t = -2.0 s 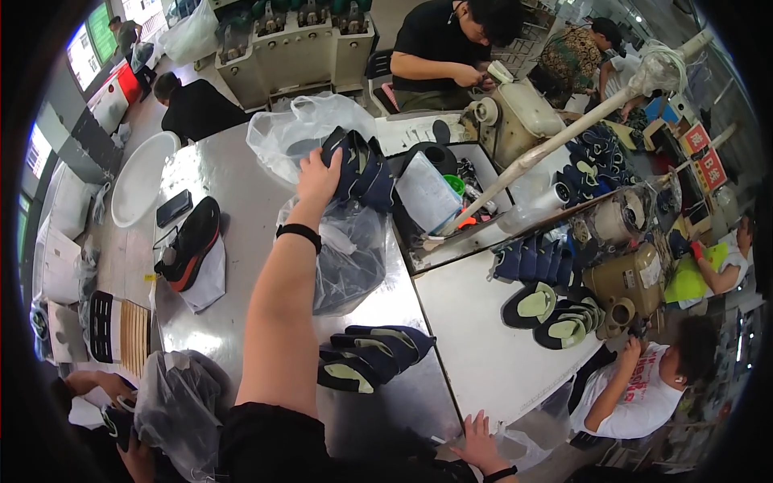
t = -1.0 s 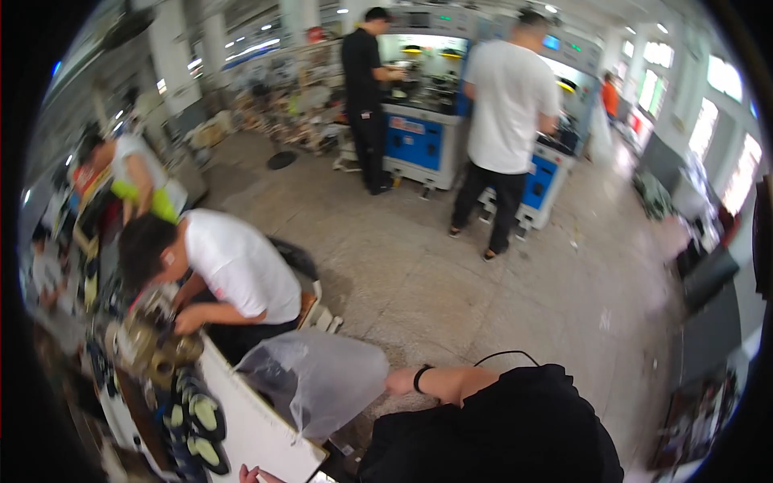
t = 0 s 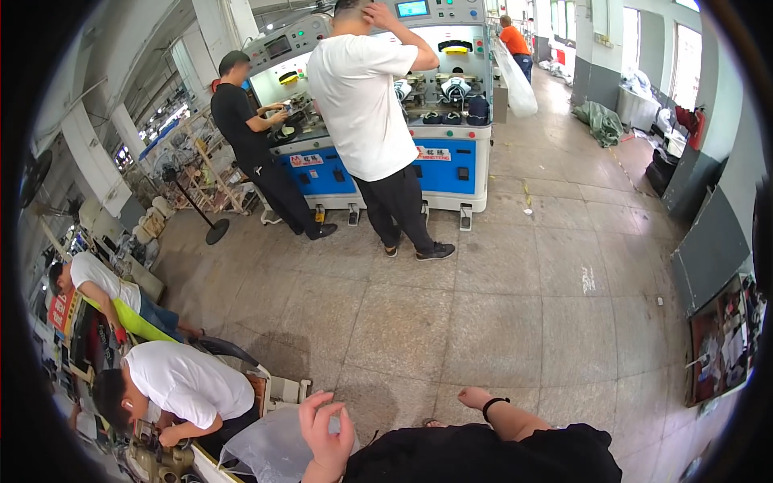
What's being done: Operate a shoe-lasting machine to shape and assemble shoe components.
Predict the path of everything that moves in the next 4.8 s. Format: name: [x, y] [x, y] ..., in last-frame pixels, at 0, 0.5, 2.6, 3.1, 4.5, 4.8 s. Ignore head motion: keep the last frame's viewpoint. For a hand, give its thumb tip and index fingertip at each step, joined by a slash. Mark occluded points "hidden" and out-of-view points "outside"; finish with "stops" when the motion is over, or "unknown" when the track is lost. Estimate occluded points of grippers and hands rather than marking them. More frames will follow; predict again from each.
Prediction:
left hand: [344, 414]/[340, 409] [317, 459]/[310, 455] outside outside unknown
right hand: [460, 399]/[463, 398] [475, 405]/[478, 401] [403, 412]/[402, 406] outside unknown

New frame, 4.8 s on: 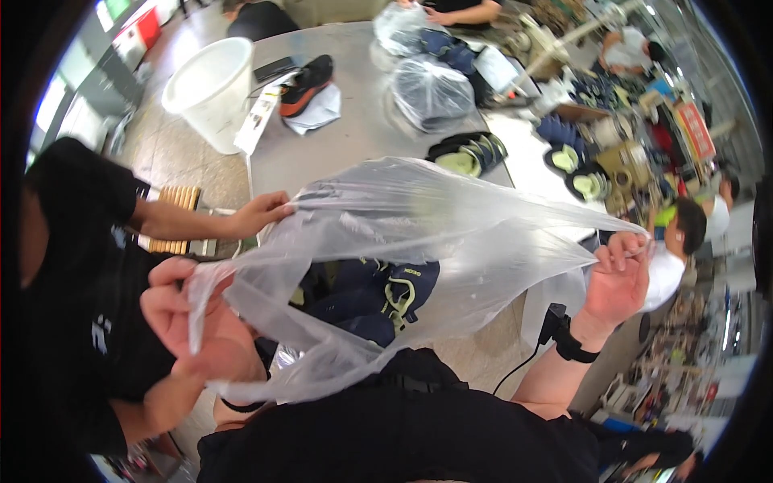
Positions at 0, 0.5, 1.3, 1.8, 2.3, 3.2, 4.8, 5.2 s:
clear plastic bag of shoe uppers: [386, 272] [643, 451] [552, 439] outside outside outside outside outside
left hand: [177, 369]/[187, 291] [301, 482]/[271, 335] [529, 346]/[523, 350] [526, 428]/[514, 434] outside outside outside outside
right hand: [645, 263]/[643, 238] [647, 416]/[657, 391] [551, 462]/[548, 459] outside outside outside unknown

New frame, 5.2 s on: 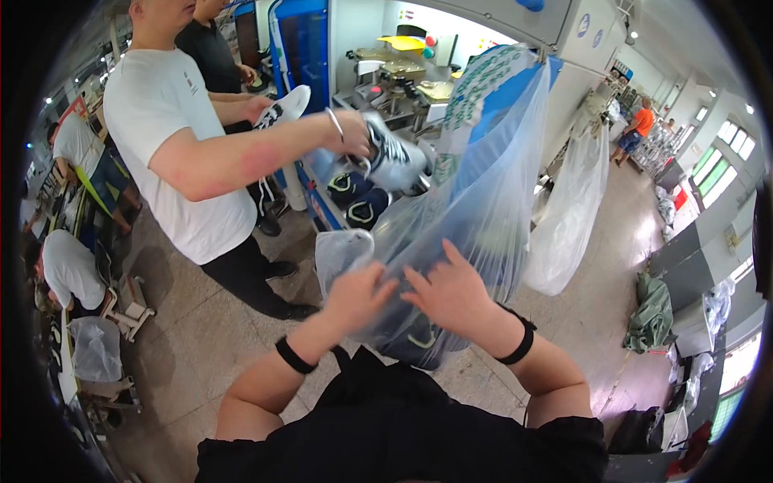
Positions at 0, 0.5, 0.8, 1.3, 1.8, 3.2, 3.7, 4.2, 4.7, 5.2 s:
clear plastic bag of shoe uppers: [441, 248] [453, 274] [439, 272] [414, 262] stops
navy shoe upper with lime trim: hidden [481, 239] [472, 241] [275, 292] [219, 142] [494, 79] stops
navy shoe upper with lime trim: hidden hidden hidden hidden hidden hidden [474, 282] [344, 156] [337, 112] [409, 36]
left hand: [397, 290]/[385, 276] [402, 354]/[389, 320] [370, 295]/[367, 281] [265, 315]/[284, 315] [200, 174]/[216, 170] [310, 136]/[313, 147] [337, 169]/[338, 181] [347, 130]/[370, 165] [322, 102]/[328, 109] [303, 106]/[306, 109]
right hand: [418, 295]/[421, 280] [458, 334]/[464, 319] [434, 318]/[448, 284] [244, 360]/[252, 311] [233, 196]/[227, 180] [409, 132]/[398, 124] [461, 279]/[475, 299] [307, 171]/[324, 169] [317, 137]/[317, 120] [402, 38]/[414, 31]

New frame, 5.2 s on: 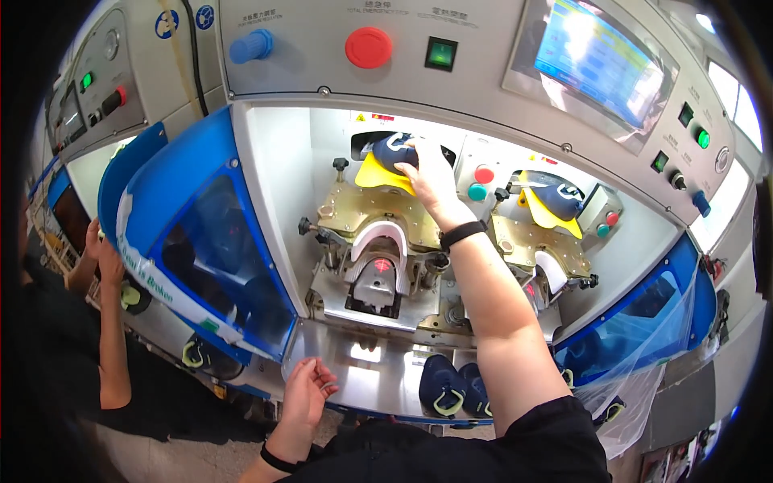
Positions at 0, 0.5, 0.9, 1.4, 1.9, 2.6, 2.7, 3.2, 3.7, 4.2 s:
navy shoe upper with lime trim: hidden hidden hidden [598, 382] [601, 404] [553, 400] [548, 398] [536, 374] [467, 384] [360, 387]
navy shoe upper with lime trim: hidden hidden hidden hidden hidden [611, 378] [614, 380] [628, 403] [531, 397] [427, 372]
left hand: [310, 361]/[317, 362] [324, 344]/[333, 347] [377, 351]/[383, 359] [550, 435]/[564, 428] [589, 422]/[588, 399] [524, 419]/[525, 397] [521, 419]/[521, 397] [526, 417]/[534, 398] [423, 398]/[429, 374] [324, 387]/[341, 381]
right hand: [396, 164]/[410, 144] [449, 223]/[453, 215] [581, 363]/[574, 361] [585, 396]/[596, 402] [576, 441]/[581, 435] [598, 389]/[608, 373] [601, 394]/[611, 376] [633, 429]/[657, 401] [513, 395]/[509, 388] [439, 419]/[436, 409]

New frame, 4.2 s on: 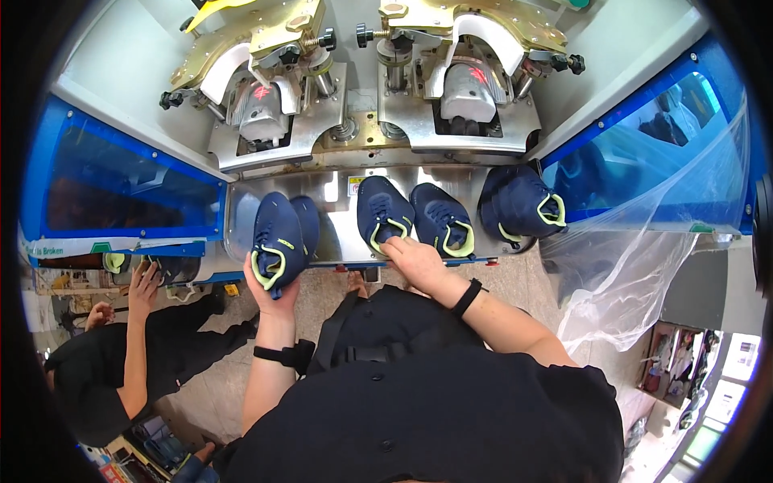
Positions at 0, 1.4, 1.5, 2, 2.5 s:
navy shoe upper with lime trim: [277, 242] [291, 218] stops
navy shoe upper with lime trim: [384, 214] [404, 214] [408, 213] [395, 220] [324, 245]
navy shoe upper with lime trim: [442, 221] hidden hidden [436, 233] [372, 234]
left hand: [249, 252]/[270, 238] [377, 258]/[384, 244] [382, 256]/[388, 240] [362, 259]/[361, 237] [314, 294]/[313, 264]
right hand: [394, 264]/[387, 250] [434, 245]/[438, 234] [443, 233]/[442, 227] [392, 265]/[393, 244] [356, 284]/[331, 272]

